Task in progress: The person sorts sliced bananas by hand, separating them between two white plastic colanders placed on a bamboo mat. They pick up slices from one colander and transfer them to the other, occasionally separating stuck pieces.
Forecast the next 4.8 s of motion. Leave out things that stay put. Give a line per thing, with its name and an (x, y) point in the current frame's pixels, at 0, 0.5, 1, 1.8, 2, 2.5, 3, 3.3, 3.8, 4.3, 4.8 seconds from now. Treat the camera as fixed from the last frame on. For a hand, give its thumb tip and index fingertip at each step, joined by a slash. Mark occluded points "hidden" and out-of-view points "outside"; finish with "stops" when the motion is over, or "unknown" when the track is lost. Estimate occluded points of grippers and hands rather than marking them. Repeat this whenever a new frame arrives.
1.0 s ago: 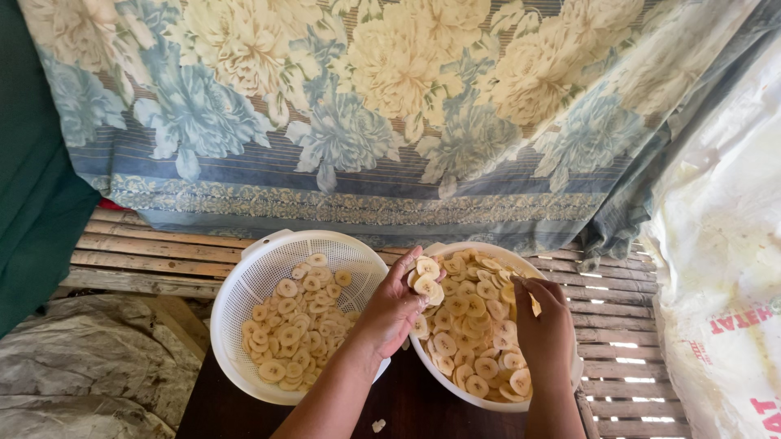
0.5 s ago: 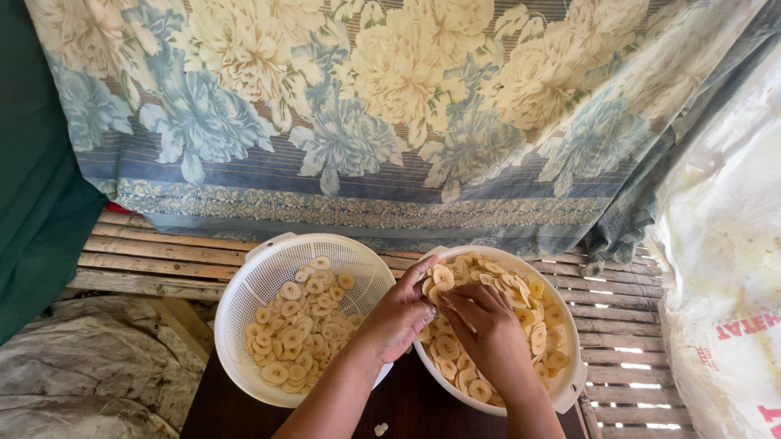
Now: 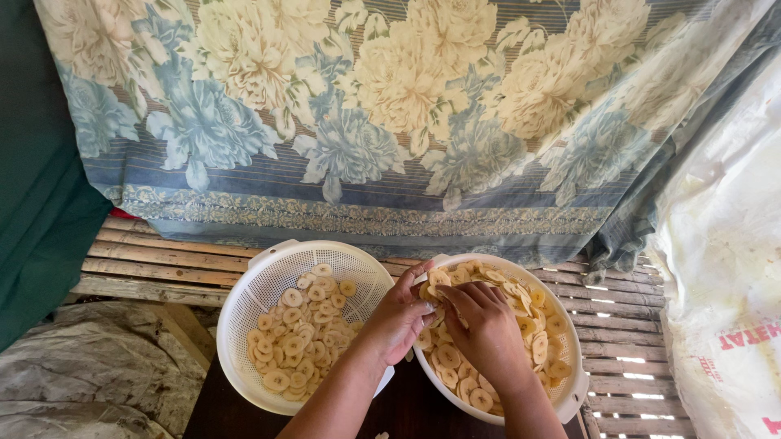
handful of banana slices: (434, 285) (424, 277) (438, 277) (444, 298) (450, 294) (447, 299) (438, 294) (438, 292) (437, 294) (481, 282) hidden
left hand: (432, 304)/(432, 264) (426, 294)/(419, 253) (429, 281)/(430, 260) (447, 292)/(449, 283) (446, 290)/(447, 282) (450, 286)/(455, 282) (428, 278)/(442, 271) (421, 273)/(434, 269) (428, 279)/(439, 281) (405, 342)/(402, 330) (335, 328)/(340, 319)
right hand: (447, 310)/(442, 287) (478, 277)/(474, 264) (452, 308)/(447, 287) (475, 295)/(474, 286) (519, 283)/(518, 273) (505, 288)/(501, 281) (442, 307)/(453, 285) (449, 300)/(452, 291) (450, 292)/(451, 286) (492, 285)/(491, 278) (520, 276)/(519, 273)

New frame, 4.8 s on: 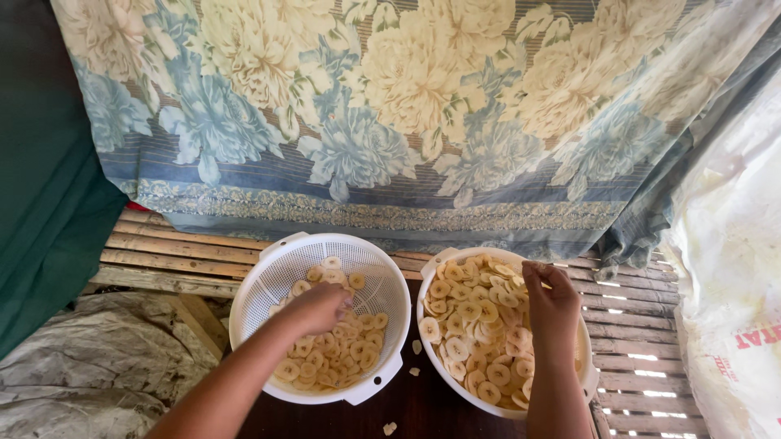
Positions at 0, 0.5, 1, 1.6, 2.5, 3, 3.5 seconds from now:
clump of banana slices: hidden hidden (323, 286) (328, 277) (434, 308) (447, 306) (437, 291)
left hand: (343, 316)/(348, 307) (348, 298)/(343, 288) (349, 294)/(336, 275) (327, 276)/(324, 263) (428, 290)/(434, 289) (440, 289)/(444, 288) (429, 300)/(433, 271)
right hand: (528, 268)/(527, 266) (522, 269)/(522, 269) (520, 271)/(522, 270) (512, 271)/(512, 268) (441, 270)/(437, 268) (469, 282)/(468, 272) (461, 306)/(459, 286)

